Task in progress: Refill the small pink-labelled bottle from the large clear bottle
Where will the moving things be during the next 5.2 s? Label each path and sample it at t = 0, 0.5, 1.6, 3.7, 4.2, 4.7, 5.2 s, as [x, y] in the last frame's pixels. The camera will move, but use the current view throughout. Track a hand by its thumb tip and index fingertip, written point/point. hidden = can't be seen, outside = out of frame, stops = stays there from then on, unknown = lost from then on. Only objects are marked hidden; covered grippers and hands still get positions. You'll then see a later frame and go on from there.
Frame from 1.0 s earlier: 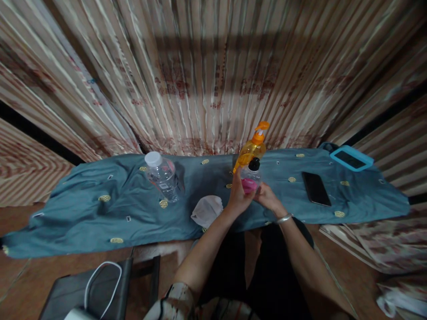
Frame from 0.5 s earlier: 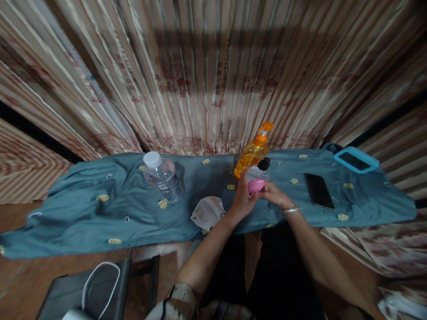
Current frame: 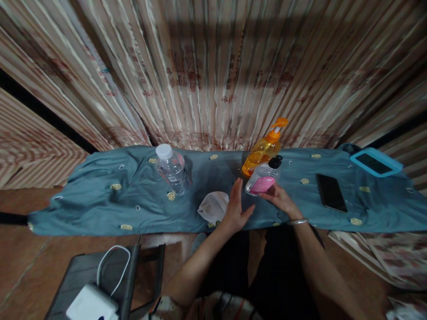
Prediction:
large clear bottle with white cap: [173, 171] [173, 171] [184, 180] [183, 180] [182, 180] [173, 187] [160, 183]
white wiping cloth: [213, 207] [213, 207] [186, 172] [192, 189] [193, 196] [196, 207] [186, 213]
left hand: [253, 206]/[242, 181] [183, 207]/[152, 192] [195, 193]/[181, 175] [195, 190]/[178, 176] [195, 190]/[176, 176] [191, 203]/[179, 185] [184, 191]/[171, 182]
right hand: [257, 185]/[257, 183] [232, 209]/[236, 199] [174, 161]/[179, 159] [188, 180]/[190, 173] [190, 177]/[191, 175] [190, 176]/[188, 176] [188, 189]/[184, 189]

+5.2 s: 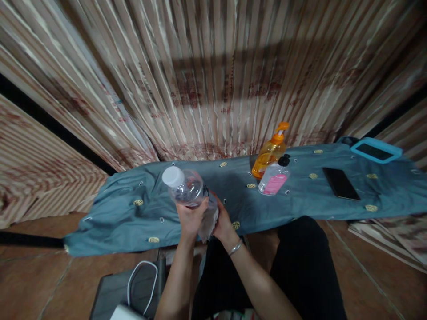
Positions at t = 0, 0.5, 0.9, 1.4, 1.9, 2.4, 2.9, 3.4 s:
large clear bottle with white cap: [188, 190] [197, 196] [198, 197] [193, 203] [170, 185] [170, 179] stops
white wiping cloth: [209, 218] [211, 190] [213, 206] [204, 194] [244, 180] [213, 177] [241, 195] [198, 224]
left hand: [207, 196]/[193, 189] [209, 207]/[192, 194] [208, 210]/[191, 190] [207, 214]/[193, 199] [186, 192]/[165, 182] [183, 185]/[166, 177] stops
right hand: [207, 195]/[202, 196] [205, 180]/[202, 179] [199, 179]/[197, 180] [197, 181]/[195, 181] [236, 177]/[239, 174] [203, 183]/[208, 175] [234, 200]/[237, 191] [192, 236]/[191, 224]

